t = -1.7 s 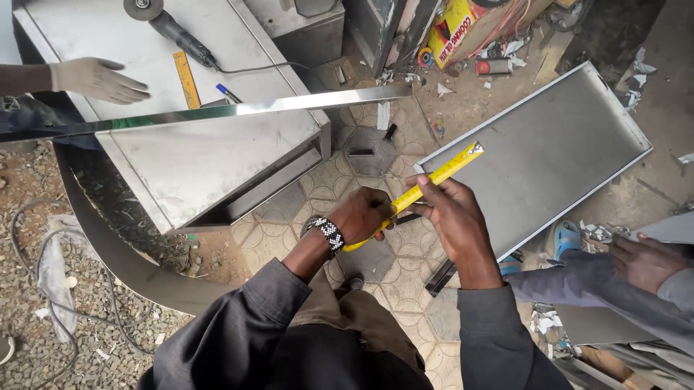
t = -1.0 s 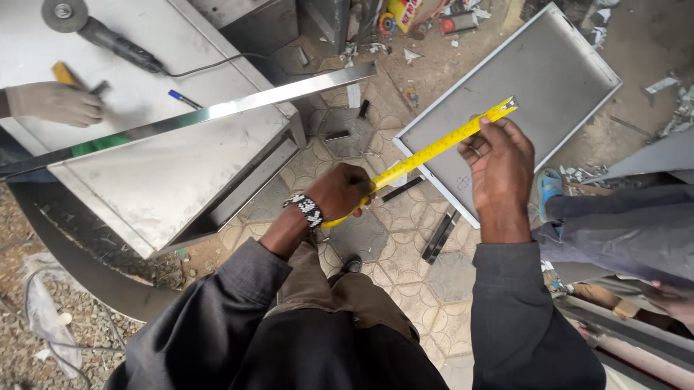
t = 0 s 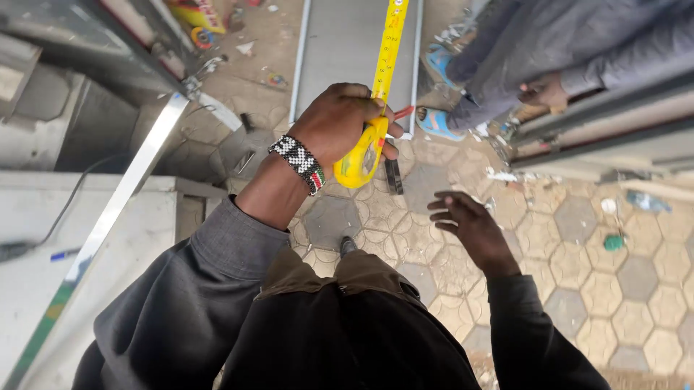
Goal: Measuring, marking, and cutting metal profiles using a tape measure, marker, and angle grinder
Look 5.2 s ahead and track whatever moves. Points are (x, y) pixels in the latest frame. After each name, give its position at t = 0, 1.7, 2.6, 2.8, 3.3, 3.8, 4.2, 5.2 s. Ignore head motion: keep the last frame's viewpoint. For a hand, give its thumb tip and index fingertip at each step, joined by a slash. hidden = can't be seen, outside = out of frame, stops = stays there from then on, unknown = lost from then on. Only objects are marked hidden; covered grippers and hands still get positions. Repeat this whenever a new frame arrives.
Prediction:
yellow tape measure: (361, 154) (368, 52) outside outside outside outside outside outside
left hand: (384, 102)/(395, 120) outside outside outside outside outside outside outside
right hand: (449, 199)/(436, 194) (493, 243)/(484, 239) (408, 69)/(404, 74) (384, 0)/(380, 9) outside outside outside outside

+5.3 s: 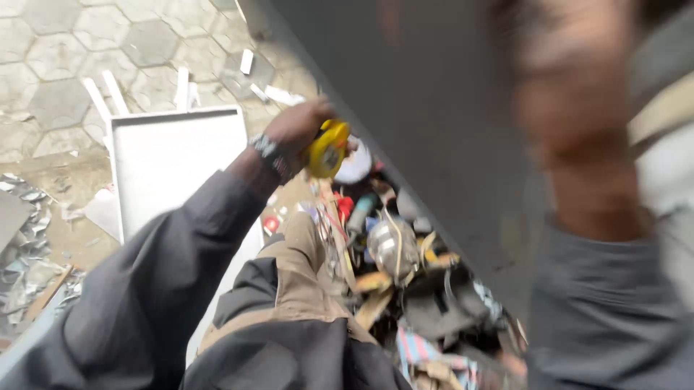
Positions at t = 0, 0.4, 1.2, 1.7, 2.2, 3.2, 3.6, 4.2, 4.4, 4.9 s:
yellow tape measure: (327, 148) (185, 46) outside outside outside outside outside outside stops
long pale blue metal profile: (445, 119) (275, 51) outside outside outside stops
left hand: (356, 115)/(354, 116) (176, 29)/(186, 29) outside outside outside outside outside outside outside outside
right hand: (422, 40)/(426, 76) outside outside outside outside outside outside outside stops

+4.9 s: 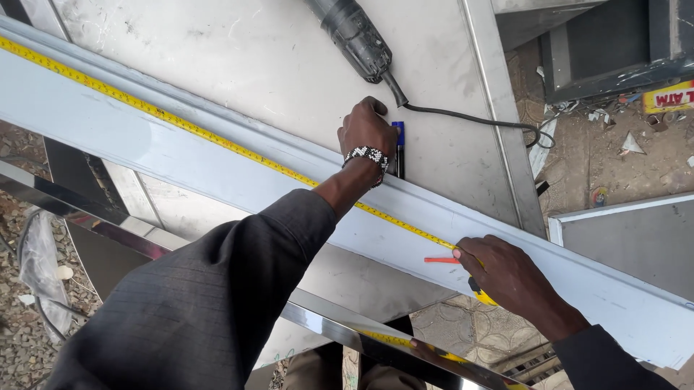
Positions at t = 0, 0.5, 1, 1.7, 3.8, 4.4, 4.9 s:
yellow tape measure: (484, 291) (473, 283) (506, 256) outside outside stops
marker with blue cap: (399, 148) (304, 52) (360, 199) (583, 273) outside outside outside
left hand: (394, 129)/(380, 116) (313, 53)/(300, 53) (391, 210)/(398, 189) (580, 285)/(587, 274) outside outside outside
right hand: (456, 248)/(460, 262) (443, 244)/(463, 262) (475, 226)/(485, 247) outside outside outside outside

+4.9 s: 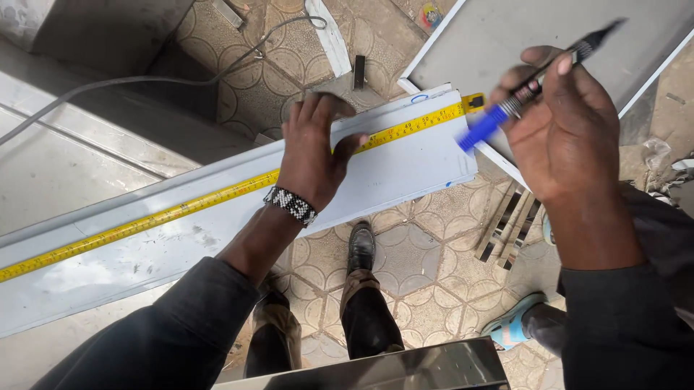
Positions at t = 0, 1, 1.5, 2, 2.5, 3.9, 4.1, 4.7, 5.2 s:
yellow tape measure: (472, 104) (472, 104) (472, 104) (454, 110) (466, 99) (86, 86) (6, 167) outside outside
marker with blue cap: (537, 87) (438, 152) (434, 152) (530, 106) (483, 84) (81, 89) outside outside outside
left hand: (368, 132)/(356, 116) (349, 145)/(339, 142) (350, 145)/(341, 144) (341, 149)/(335, 136) (309, 155)/(318, 149) outside outside outside unknown
right hand: (554, 61)/(529, 58) (386, 150)/(385, 139) (390, 148)/(387, 143) (502, 85)/(513, 78) (472, 95)/(478, 88) (98, 107)/(33, 50) outside outside outside

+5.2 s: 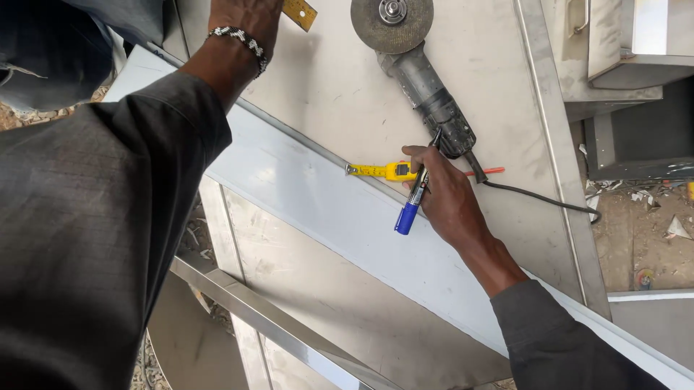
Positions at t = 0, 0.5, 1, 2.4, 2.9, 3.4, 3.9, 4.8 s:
yellow tape measure: (401, 171) (409, 157) stops
marker with blue cap: (418, 190) (564, 257) outside outside outside outside outside outside
right hand: (411, 186)/(416, 174) (544, 235)/(570, 232) outside outside outside outside outside outside

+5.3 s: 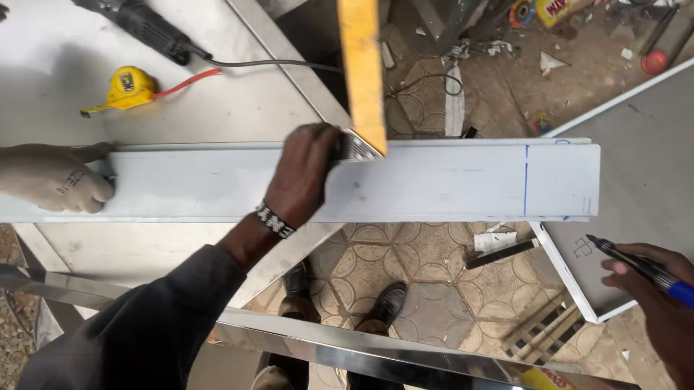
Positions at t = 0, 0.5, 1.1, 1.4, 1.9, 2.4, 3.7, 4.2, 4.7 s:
marker with blue cap: (645, 271) (472, 233) (194, 173) (226, 168) (112, 78) (28, 125) (43, 86) hidden hidden
yellow try square with black handle: (363, 76) (12, 44) outside hidden hidden hidden hidden hidden hidden
angle grinder: (141, 24) (141, 24) (141, 24) (141, 24) (141, 24) (141, 24) (205, 3) outside outside
left hand: (332, 155)/(335, 134) (88, 99)/(63, 60) (217, 130)/(243, 146) (171, 60)/(174, 59) (139, 81)/(142, 92) (17, 98)/(37, 100) outside outside outside

